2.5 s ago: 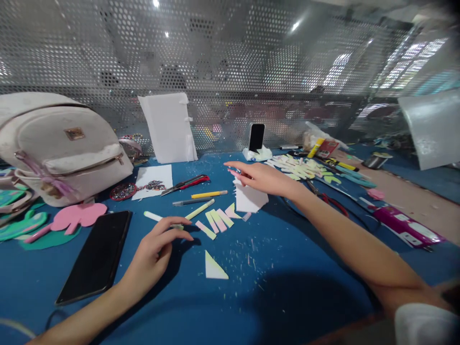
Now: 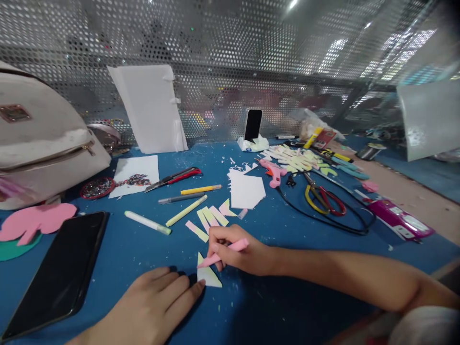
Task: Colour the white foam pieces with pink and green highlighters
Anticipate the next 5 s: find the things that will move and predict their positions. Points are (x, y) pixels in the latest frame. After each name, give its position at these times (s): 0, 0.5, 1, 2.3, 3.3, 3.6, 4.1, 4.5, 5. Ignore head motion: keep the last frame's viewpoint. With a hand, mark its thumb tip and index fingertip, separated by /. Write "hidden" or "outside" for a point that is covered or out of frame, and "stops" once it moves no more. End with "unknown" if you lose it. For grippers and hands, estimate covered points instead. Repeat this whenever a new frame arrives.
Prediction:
pink highlighter: (224, 253) (222, 268) (227, 254) (224, 254) (225, 252) (224, 251) (227, 252) (227, 251) (224, 246)
right hand: (211, 249)/(214, 260) (210, 294)/(197, 273) (213, 264)/(204, 256) (209, 255)/(216, 259) (208, 252)/(217, 258) (209, 250)/(217, 259) (207, 250)/(219, 261) (208, 249)/(216, 261) (209, 258)/(199, 252)

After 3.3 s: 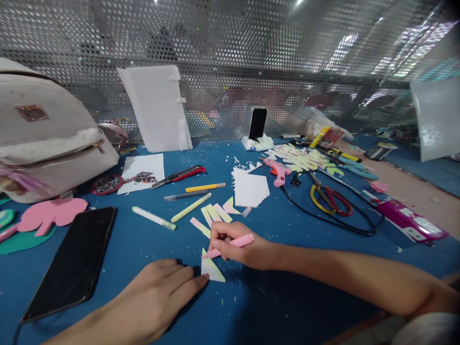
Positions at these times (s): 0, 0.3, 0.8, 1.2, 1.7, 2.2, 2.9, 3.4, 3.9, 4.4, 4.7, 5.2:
pink highlighter: (229, 247) (228, 246) (231, 247) (231, 246) (228, 241) (235, 250) (239, 254) (240, 262) (241, 250) (233, 252) (235, 254) (232, 252)
left hand: (186, 291)/(210, 280) (187, 290)/(210, 281) (188, 292)/(211, 281) (185, 294)/(207, 286) (186, 296)/(208, 281) (187, 297)/(208, 283) (185, 290)/(209, 278) (192, 301)/(206, 297) (187, 296)/(207, 288) (183, 292)/(207, 280) (188, 291)/(207, 282) (187, 290)/(207, 283)
right hand: (212, 247)/(221, 253) (213, 245)/(221, 254) (211, 245)/(222, 256) (212, 244)/(220, 255) (213, 252)/(204, 246) (217, 251)/(219, 257) (217, 254)/(211, 258) (215, 268)/(208, 270) (217, 249)/(212, 256) (213, 255)/(215, 255) (211, 256)/(217, 260) (209, 256)/(218, 259)

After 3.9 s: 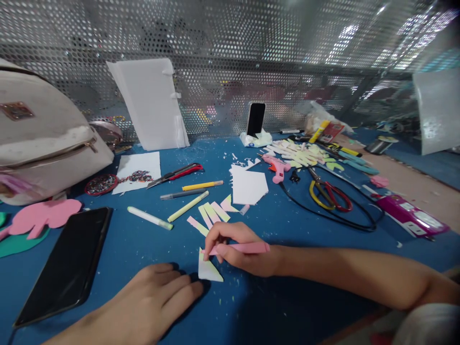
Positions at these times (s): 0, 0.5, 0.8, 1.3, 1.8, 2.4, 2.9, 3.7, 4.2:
pink highlighter: (238, 249) (231, 251) (232, 254) (229, 251) (231, 248) (235, 254) (228, 250) (231, 255) (225, 248)
right hand: (214, 249)/(209, 256) (210, 255)/(212, 255) (208, 256)/(214, 260) (206, 256)/(215, 258) (207, 251)/(217, 259) (208, 254)/(223, 271) (207, 255)/(219, 265) (206, 259)/(220, 268) (205, 257)/(210, 263)

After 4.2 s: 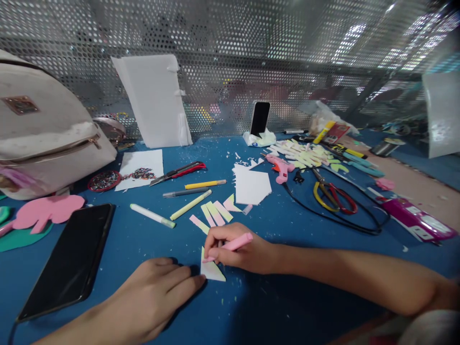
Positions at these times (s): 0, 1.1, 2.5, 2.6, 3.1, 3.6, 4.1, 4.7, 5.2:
right hand: (209, 257)/(213, 263) (209, 260)/(210, 264) (210, 257)/(216, 262) (211, 257)/(220, 264) (211, 257)/(224, 266) (210, 252)/(224, 261) (211, 249)/(220, 257) (212, 246)/(222, 261) (212, 245)/(226, 263)

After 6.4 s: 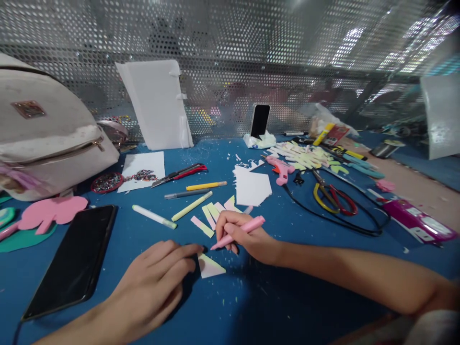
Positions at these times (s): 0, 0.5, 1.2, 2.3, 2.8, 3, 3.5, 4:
pink highlighter: (237, 234) (239, 251) (236, 245) (241, 264) (240, 260) (240, 259) (243, 270) (239, 261)
left hand: (182, 272)/(196, 273) (179, 269)/(199, 267) (189, 300)/(209, 290) (197, 289)/(208, 229) (196, 288)/(209, 230) (197, 289)/(209, 231) stops
right hand: (219, 227)/(222, 242) (219, 251)/(231, 266) (218, 244)/(229, 257) (222, 264)/(233, 266) (221, 257)/(234, 263) (220, 259)/(235, 265) (222, 272)/(234, 274) (219, 262)/(235, 266)

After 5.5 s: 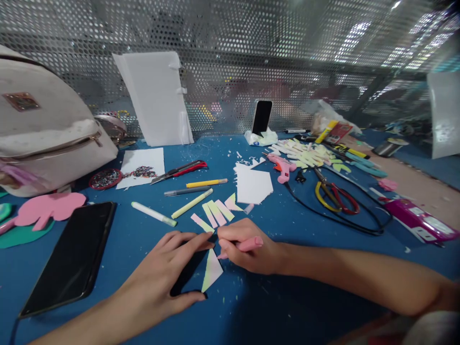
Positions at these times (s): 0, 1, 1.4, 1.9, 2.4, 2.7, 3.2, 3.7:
pink highlighter: (240, 248) (238, 243) (238, 250) (236, 249) (237, 248) (237, 246) (242, 256) (232, 241)
triangular white foam piece: (212, 271) (212, 271) (212, 271) (212, 271) (212, 270) (211, 270) (207, 267) (202, 262)
left hand: (199, 284)/(212, 234) (200, 287)/(212, 236) (198, 287)/(211, 238) (199, 284)/(211, 236) (197, 284)/(211, 236) (198, 283)/(210, 238) (196, 281)/(207, 236) (194, 275)/(202, 231)
right hand: (223, 243)/(239, 251) (219, 243)/(228, 266) (218, 255)/(230, 269) (217, 252)/(232, 265) (217, 248)/(231, 264) (217, 249)/(227, 261) (217, 261)/(219, 261) (219, 238)/(226, 247)

